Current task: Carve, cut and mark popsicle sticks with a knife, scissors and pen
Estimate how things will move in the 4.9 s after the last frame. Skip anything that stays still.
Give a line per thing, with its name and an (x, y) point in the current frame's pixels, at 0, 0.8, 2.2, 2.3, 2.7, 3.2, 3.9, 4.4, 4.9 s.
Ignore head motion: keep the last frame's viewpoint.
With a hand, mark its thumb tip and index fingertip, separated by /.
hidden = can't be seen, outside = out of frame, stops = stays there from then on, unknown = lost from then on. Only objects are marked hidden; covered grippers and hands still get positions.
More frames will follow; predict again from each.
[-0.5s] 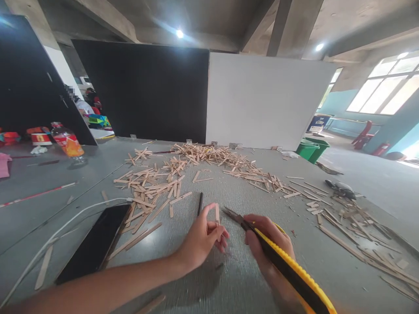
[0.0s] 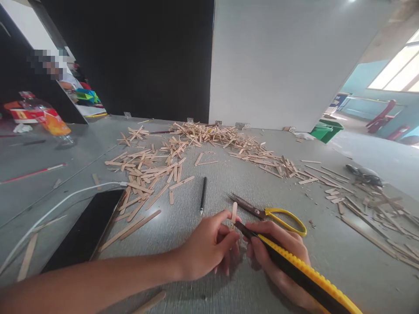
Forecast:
yellow and black utility knife: (295, 270) (298, 271) (302, 272) (302, 274) (295, 275) (298, 272) (294, 271) (303, 260) (305, 258)
left hand: (244, 231)/(241, 229) (240, 233)/(238, 232) (244, 231)/(240, 232) (244, 231)/(240, 232) (242, 227)/(240, 228) (241, 226)/(238, 227) (240, 222)/(238, 217) (238, 222)/(236, 219) (241, 224)/(239, 221)
right hand: (251, 239)/(247, 235) (251, 238)/(247, 235) (251, 237)/(246, 234) (250, 238)/(246, 235) (249, 239)/(244, 240) (247, 234)/(245, 237) (247, 243)/(241, 241) (257, 226)/(250, 218) (256, 227)/(249, 222)

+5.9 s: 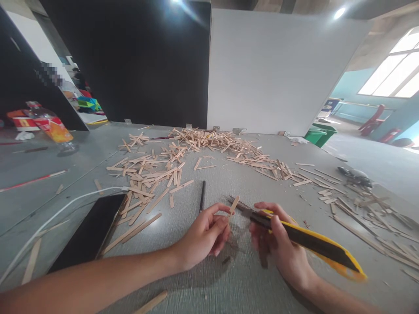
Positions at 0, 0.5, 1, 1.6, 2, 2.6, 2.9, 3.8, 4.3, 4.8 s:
yellow and black utility knife: (302, 239) (289, 249) (285, 249) (284, 252) (286, 259) (286, 264) (285, 265) (284, 257) (281, 258) (213, 284)
notched wooden popsicle stick: (230, 215) (240, 232) (243, 234) (242, 234) (241, 232) (239, 233) (238, 234) (237, 232) (233, 222) (224, 196)
scissors with yellow and red handles: (262, 212) (262, 212) (262, 212) (262, 212) (262, 212) (262, 212) (262, 212) (262, 212) (262, 212) (254, 216)
left hand: (234, 215)/(234, 217) (239, 227)/(242, 232) (243, 241)/(243, 241) (239, 246)/(240, 249) (229, 240)/(238, 244) (226, 235)/(234, 243) (211, 247)/(228, 246) (226, 231)/(229, 240) (227, 223)/(227, 230) (221, 187)/(218, 179)
right hand: (268, 214)/(255, 210) (250, 219)/(251, 217) (246, 221)/(251, 225) (245, 223)/(251, 226) (246, 227)/(250, 227) (245, 226)/(248, 230) (243, 228)/(246, 230) (247, 221)/(250, 225) (245, 223)/(247, 220) (263, 233)/(249, 220)

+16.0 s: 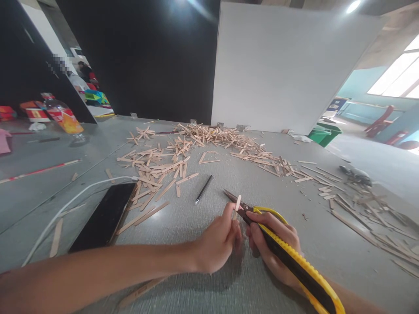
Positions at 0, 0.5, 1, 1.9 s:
yellow and black utility knife: (296, 264) (301, 263) (302, 254) (297, 254)

